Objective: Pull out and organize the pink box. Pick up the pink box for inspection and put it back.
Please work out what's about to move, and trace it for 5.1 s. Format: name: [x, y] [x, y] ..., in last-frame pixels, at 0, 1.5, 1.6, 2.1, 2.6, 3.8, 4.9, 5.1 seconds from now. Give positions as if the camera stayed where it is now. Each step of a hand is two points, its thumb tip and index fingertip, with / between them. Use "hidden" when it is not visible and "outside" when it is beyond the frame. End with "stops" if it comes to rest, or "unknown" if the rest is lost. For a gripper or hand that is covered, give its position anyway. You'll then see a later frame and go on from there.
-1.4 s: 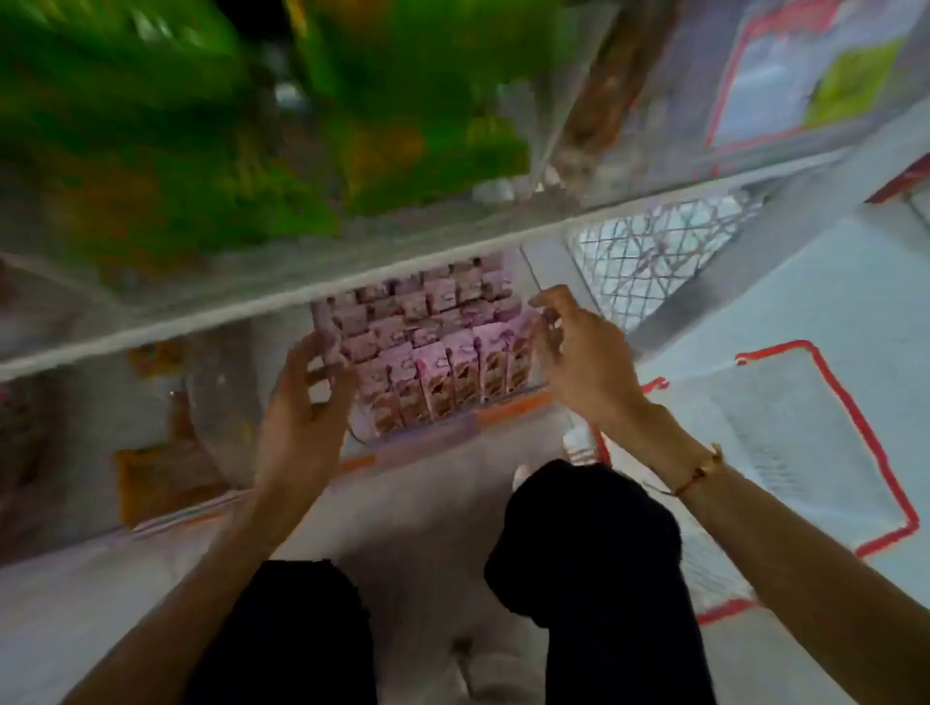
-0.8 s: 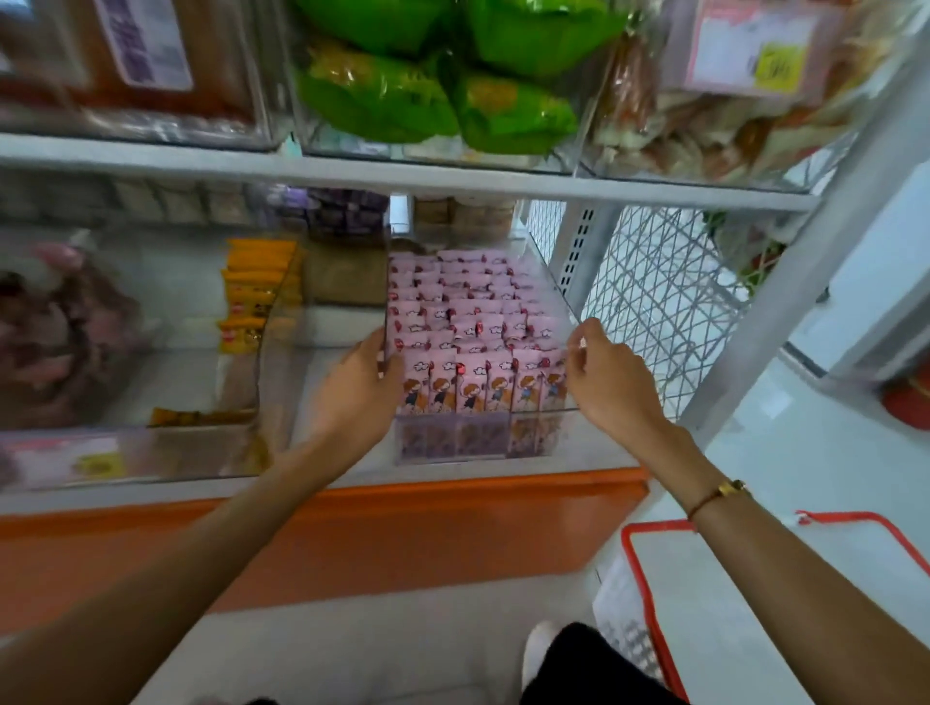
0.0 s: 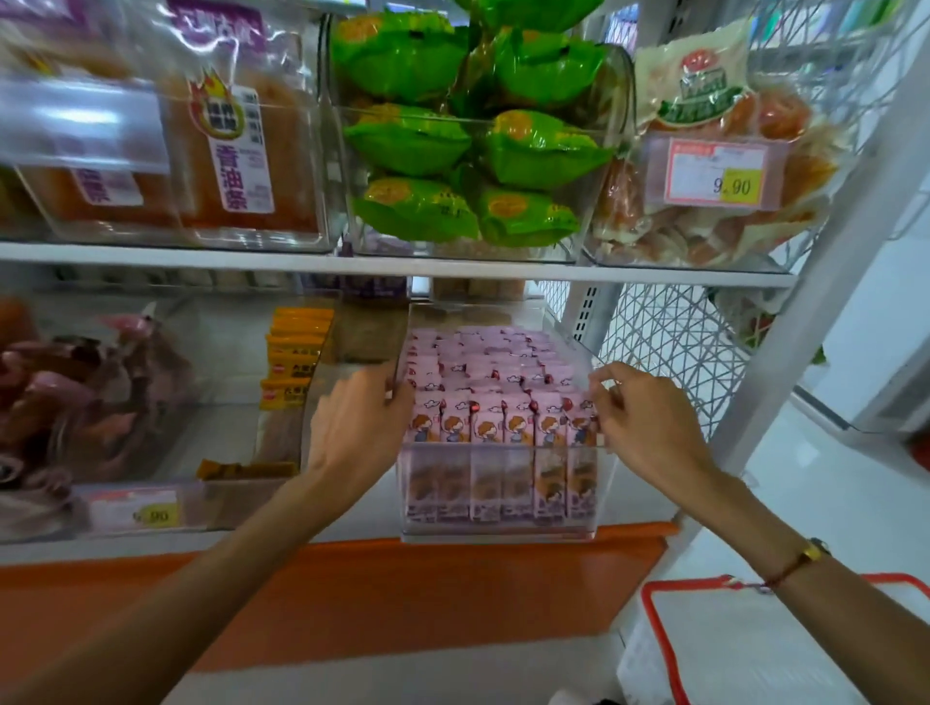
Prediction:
clear plastic bin of pink snack packs: [497, 422] [505, 448] stops
pink cartoon snack pack: hidden [436, 344] [433, 338] [460, 357] [455, 374] [473, 426] [436, 388] [435, 404]
left hand: [405, 373]/[407, 407] [416, 404]/[417, 383] [415, 403]/[414, 382] [404, 385]/[383, 344] [472, 415]/[442, 365] [460, 420]/[479, 449] [430, 404]/[384, 349] [431, 399]/[413, 382]
right hand: [595, 382]/[586, 384] [425, 331]/[429, 338] [424, 321]/[424, 326] [492, 310]/[488, 313] [476, 312]/[464, 318] [476, 390]/[475, 379] [470, 419]/[457, 386] [484, 419]/[461, 407]

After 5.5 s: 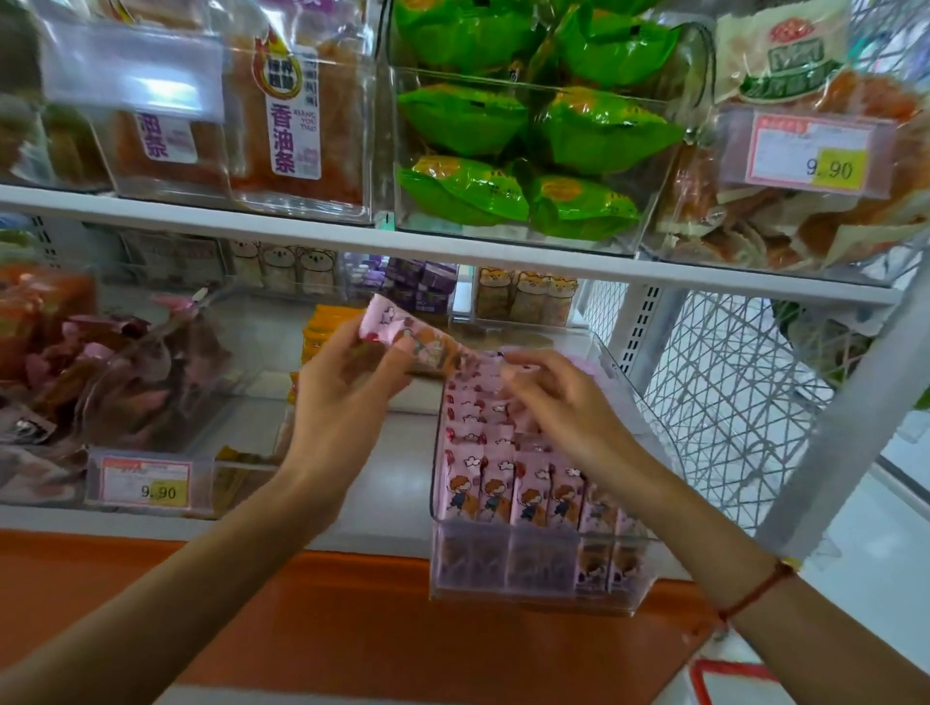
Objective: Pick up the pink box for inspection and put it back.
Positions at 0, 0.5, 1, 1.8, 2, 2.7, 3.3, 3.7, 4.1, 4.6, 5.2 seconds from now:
pink cartoon snack pack: [414, 340] [430, 303] [459, 341] hidden hidden hidden hidden hidden hidden hidden hidden
pink cartoon snack pack: hidden hidden hidden [464, 347] [488, 326] [515, 397] [491, 382] [505, 407] [489, 376] [446, 349] [437, 391]
left hand: [404, 339]/[411, 321] [424, 307]/[429, 277] [460, 329]/[460, 325] [453, 408]/[446, 390] [422, 361]/[427, 346] [506, 448]/[505, 398] [502, 418]/[491, 363] [509, 409]/[529, 422] [488, 406]/[481, 353] [467, 379]/[440, 355] [436, 355]/[427, 372]
right hand: [500, 373]/[495, 360] [468, 359]/[463, 342] [473, 374]/[458, 354] [464, 339]/[461, 339] [519, 294]/[517, 296] [558, 350]/[533, 360] [509, 368]/[515, 347] [514, 361]/[516, 354] [505, 391]/[503, 339] [464, 409]/[489, 362] [479, 408]/[467, 407]

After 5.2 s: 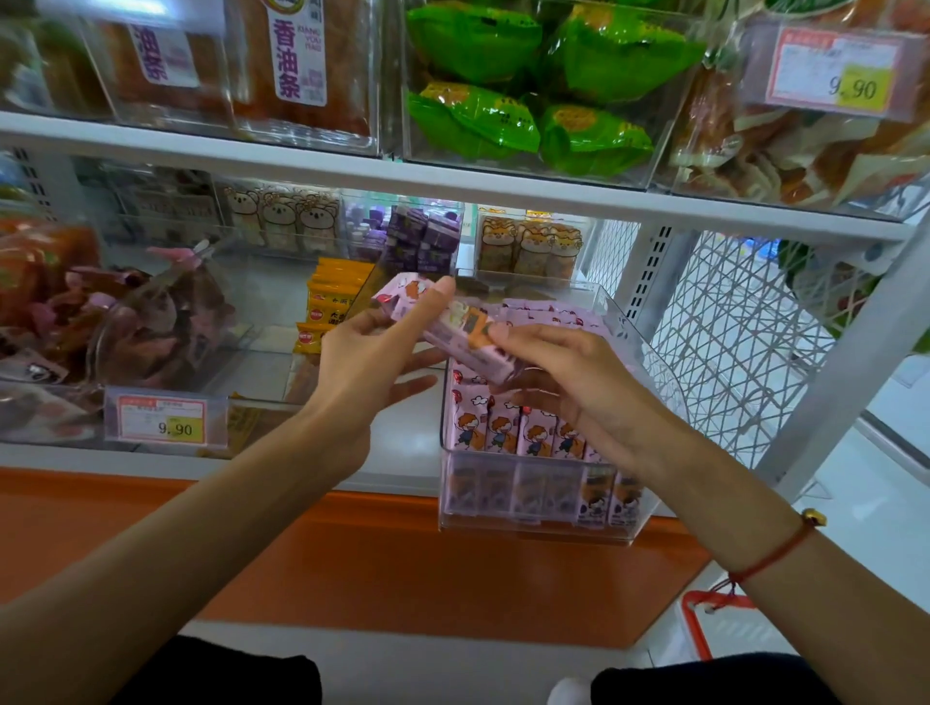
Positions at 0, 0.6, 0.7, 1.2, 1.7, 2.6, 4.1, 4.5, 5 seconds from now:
pink cartoon snack pack: [448, 326] [463, 293] [425, 264] [431, 248] [470, 297] hidden hidden hidden hidden
pink cartoon snack pack: hidden hidden hidden hidden hidden [475, 290] [506, 318] [517, 329] [524, 320]
left hand: [447, 287]/[436, 310] [457, 304]/[436, 256] [426, 286]/[394, 249] [437, 256]/[417, 218] [477, 300]/[474, 280] [457, 352]/[446, 325] [511, 354]/[507, 307] [496, 340]/[512, 323] [517, 340]/[522, 308]
right hand: [489, 341]/[476, 343] [502, 345]/[507, 295] [513, 333]/[517, 281] [462, 320]/[454, 311] [475, 336]/[458, 323] [477, 258]/[481, 258] [516, 315]/[523, 282] [540, 299]/[525, 293] [546, 294]/[538, 273]

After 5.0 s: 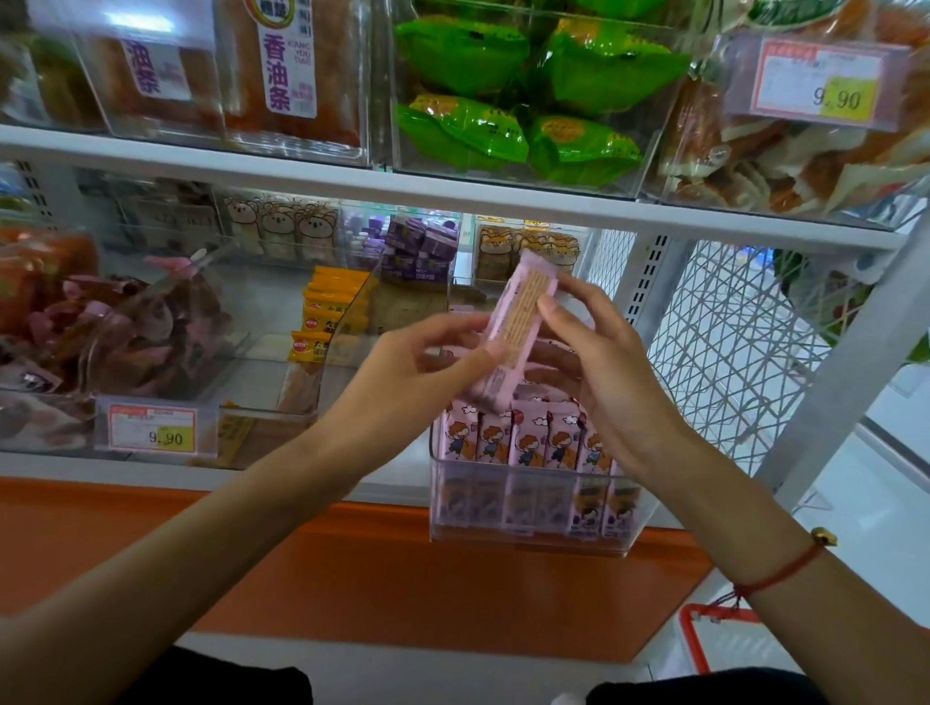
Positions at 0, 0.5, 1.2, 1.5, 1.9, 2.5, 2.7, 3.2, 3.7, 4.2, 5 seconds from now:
pink cartoon snack pack: [511, 330] [470, 324] [465, 316] [435, 279] [377, 281] [459, 292] [465, 311] hidden hidden hidden hidden
pink cartoon snack pack: hidden hidden hidden hidden hidden hidden hidden [465, 351] [502, 283] [508, 344] [499, 338]
left hand: [503, 350]/[510, 318] [479, 348]/[468, 294] [447, 300]/[424, 287] [405, 274]/[384, 267] [365, 282]/[341, 262] [462, 286]/[457, 260] [470, 309]/[466, 286] [453, 366]/[451, 334] [437, 311]/[449, 282] [517, 374]/[507, 318] [508, 372]/[504, 317]
right hand: [535, 304]/[527, 282] [476, 350]/[496, 262] [515, 323]/[506, 302] [511, 302]/[512, 293] [462, 334]/[464, 344] [467, 353]/[453, 338] [466, 354]/[453, 335] [461, 349]/[468, 349] [534, 250]/[540, 247] [552, 297]/[531, 302] [515, 328]/[521, 290]

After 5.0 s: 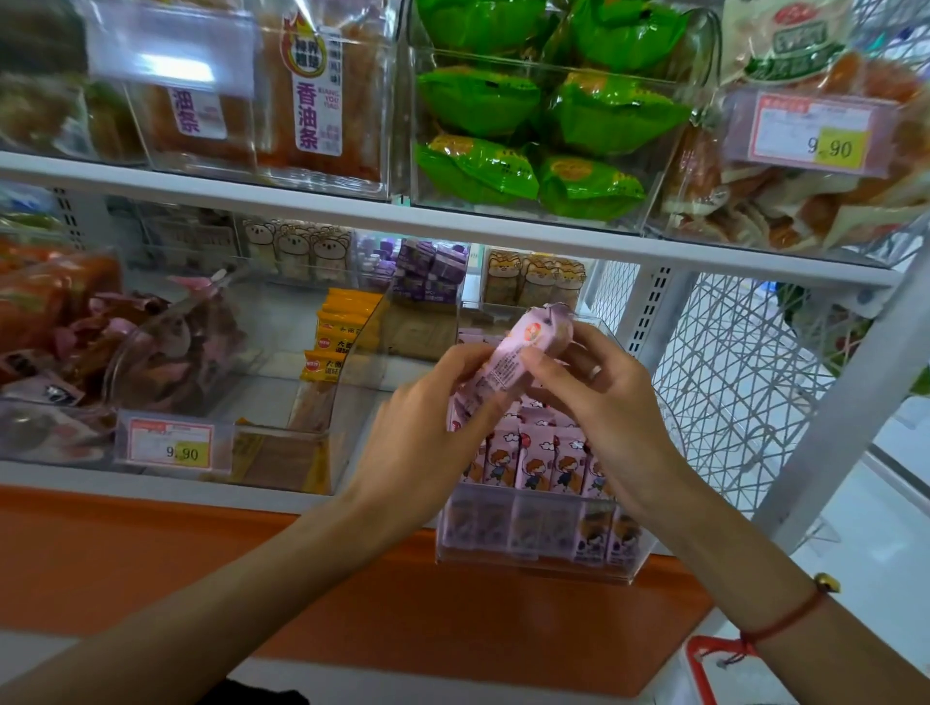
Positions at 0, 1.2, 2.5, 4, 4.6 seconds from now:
pink cartoon snack pack: [509, 365] [499, 367] [473, 355] [427, 284] [469, 294]
left hand: [517, 398]/[514, 344] [493, 391]/[493, 336] [456, 336]/[452, 329] [428, 284]/[424, 255] [470, 293]/[473, 264]
right hand: [525, 355]/[530, 318] [498, 400]/[512, 344] [520, 368]/[504, 359] [468, 363]/[471, 368] [483, 390]/[463, 369]

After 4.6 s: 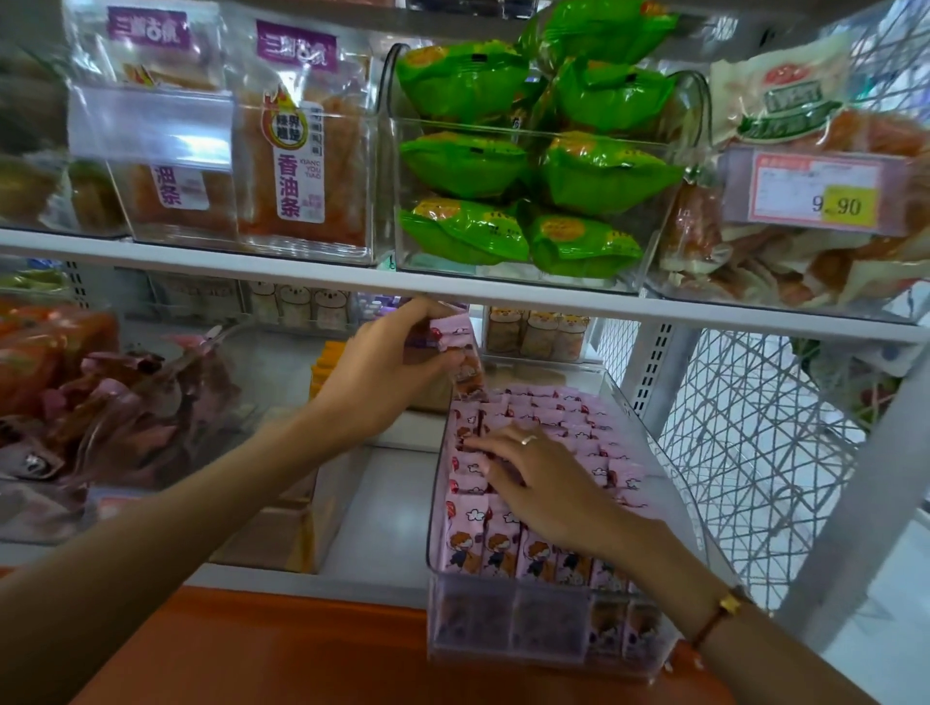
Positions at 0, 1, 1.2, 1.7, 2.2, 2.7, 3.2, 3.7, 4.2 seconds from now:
pink cartoon snack pack: [461, 356] [469, 432] hidden hidden hidden hidden hidden hidden hidden
pink cartoon snack pack: hidden hidden [469, 407] [511, 402] [528, 423] [514, 430] [496, 418] [505, 421] [518, 426]
left hand: [461, 355]/[464, 325] [478, 414]/[469, 403] [459, 366]/[462, 368] [455, 369]/[465, 342] [528, 483]/[508, 424] [521, 474]/[515, 408] [483, 455]/[484, 400] [512, 458]/[467, 359] [535, 520]/[503, 418]
right hand: [479, 455]/[458, 431] [490, 460]/[485, 448] [497, 449]/[487, 454] [490, 429]/[501, 385] [506, 431]/[507, 420] [519, 437]/[518, 402] [507, 452]/[499, 391] [548, 418]/[527, 400] [545, 431]/[543, 370]

